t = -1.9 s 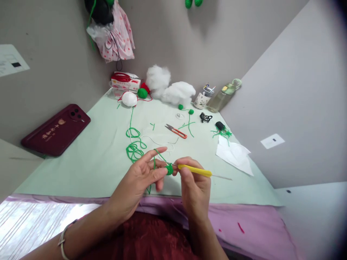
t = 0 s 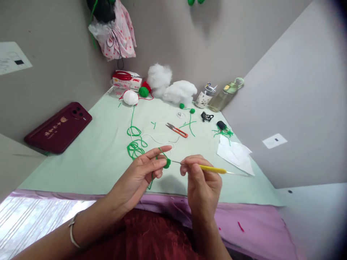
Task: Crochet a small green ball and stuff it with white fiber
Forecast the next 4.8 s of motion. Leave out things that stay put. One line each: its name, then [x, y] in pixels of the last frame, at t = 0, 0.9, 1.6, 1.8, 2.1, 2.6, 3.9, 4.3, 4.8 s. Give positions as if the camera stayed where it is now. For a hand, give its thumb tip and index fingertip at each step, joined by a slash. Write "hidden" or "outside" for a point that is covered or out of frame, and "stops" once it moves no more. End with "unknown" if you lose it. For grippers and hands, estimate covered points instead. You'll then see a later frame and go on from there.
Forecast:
yellow-handled crochet hook: [210, 169] [201, 159] [214, 169] [219, 185] [206, 200] [209, 173] [211, 191] [212, 171] [216, 171]
small green crochet piece with working yarn: [167, 163] [167, 168] [171, 169] [172, 169] [171, 168] [172, 170] [171, 168] [170, 166] [169, 164]
left hand: [170, 159]/[170, 148] [170, 163]/[175, 150] [173, 165]/[172, 149] [172, 166]/[171, 147] [174, 166]/[169, 147] [174, 165]/[173, 147] [172, 166]/[171, 150] [173, 162]/[173, 148] [174, 161]/[176, 151]
right hand: [190, 163]/[182, 164] [193, 155]/[188, 161] [194, 165]/[185, 167] [194, 174]/[184, 173] [180, 180]/[172, 174] [190, 166]/[181, 167] [184, 175]/[174, 173] [192, 166]/[183, 168] [194, 165]/[186, 166]

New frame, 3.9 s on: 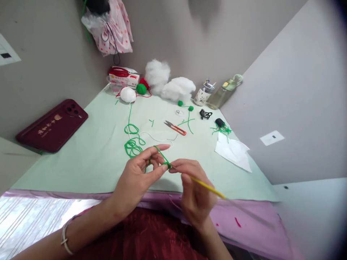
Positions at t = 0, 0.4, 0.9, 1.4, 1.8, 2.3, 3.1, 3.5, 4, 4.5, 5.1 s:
yellow-handled crochet hook: [209, 188] [210, 168] [214, 168] [211, 164] [217, 175] [194, 201] [209, 169] [211, 166] [186, 205] [205, 186] [211, 164]
left hand: [169, 163]/[169, 147] [170, 160]/[171, 145] [171, 158]/[173, 148] [173, 164]/[174, 150] [170, 164]/[172, 149] [173, 163]/[175, 152] [174, 161]/[173, 150] [175, 162]/[175, 151] [176, 166]/[174, 148] [176, 164]/[174, 147] [175, 162]/[176, 151]
right hand: [182, 173]/[172, 171] [190, 163]/[180, 165] [192, 162]/[184, 163] [197, 162]/[186, 163] [194, 169]/[183, 166] [180, 173]/[171, 168] [190, 162]/[182, 163] [197, 162]/[187, 163] [178, 175]/[169, 170] [180, 169]/[173, 165] [196, 161]/[188, 162]

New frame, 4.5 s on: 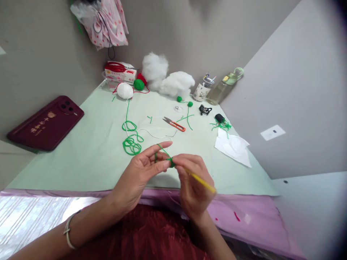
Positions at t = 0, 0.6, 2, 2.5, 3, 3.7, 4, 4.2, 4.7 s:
yellow-handled crochet hook: [203, 183] [210, 160] [198, 189] [208, 161] [199, 200] [207, 185] [208, 169] [210, 162] [218, 177]
left hand: [173, 160]/[171, 143] [172, 159]/[173, 147] [172, 158]/[176, 150] [174, 164]/[176, 150] [173, 164]/[172, 147] [173, 158]/[177, 150] [174, 160]/[175, 147] stops
right hand: [177, 166]/[170, 162] [194, 157]/[186, 159] [181, 168]/[173, 163] [193, 158]/[183, 159] [178, 174]/[170, 167] [185, 167]/[178, 163] [185, 161]/[179, 160] [195, 159]/[187, 160] [193, 169]/[184, 166]

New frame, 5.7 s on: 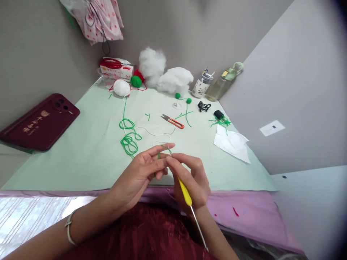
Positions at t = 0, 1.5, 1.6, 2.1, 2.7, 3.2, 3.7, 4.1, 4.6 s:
yellow-handled crochet hook: [185, 194] [211, 188] [199, 193] [206, 176] [211, 161] [209, 193] [210, 163] [200, 184] [206, 160]
right hand: [176, 168]/[169, 161] [183, 171]/[173, 166] [177, 170]/[168, 165] [179, 164]/[172, 159] [191, 156]/[184, 156] [182, 174]/[173, 168] [193, 159]/[183, 160] [181, 166]/[175, 159] [190, 157]/[180, 157]

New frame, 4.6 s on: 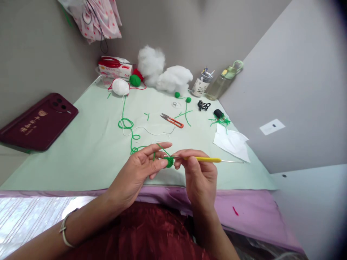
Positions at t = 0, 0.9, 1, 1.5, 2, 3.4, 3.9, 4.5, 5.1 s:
yellow-handled crochet hook: [206, 160] [221, 166] [221, 168] [218, 168] [217, 168] [216, 173] [207, 159] [208, 158] [217, 174]
right hand: [189, 157]/[180, 156] [201, 159]/[190, 159] [200, 161]/[189, 161] [197, 162]/[187, 162] [194, 162]/[185, 162] [190, 163]/[181, 161] [194, 156]/[184, 157] [194, 155]/[185, 158] [192, 166]/[182, 166]

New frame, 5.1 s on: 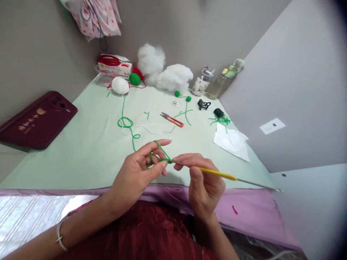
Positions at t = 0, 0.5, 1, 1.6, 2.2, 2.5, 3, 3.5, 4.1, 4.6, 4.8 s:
yellow-handled crochet hook: [218, 173] [217, 170] [214, 171] [212, 160] [184, 201] [211, 164] [213, 162] [211, 159] [222, 174] [184, 204] [216, 166]
left hand: [169, 160]/[170, 143] [169, 155]/[171, 141] [169, 153]/[172, 144] [170, 160]/[171, 144] [171, 161]/[168, 142] [170, 157]/[171, 143] [169, 152]/[172, 144] [171, 159]/[173, 145] [172, 160]/[171, 143] [173, 161]/[171, 143] [168, 155]/[171, 143]
right hand: [192, 166]/[182, 166] [190, 161]/[181, 159] [188, 162]/[180, 157] [195, 157]/[185, 158] [172, 172]/[165, 164] [192, 159]/[181, 159] [194, 157]/[183, 157] [195, 157]/[184, 157] [198, 168]/[186, 166] [173, 175]/[165, 168] [195, 161]/[185, 160]

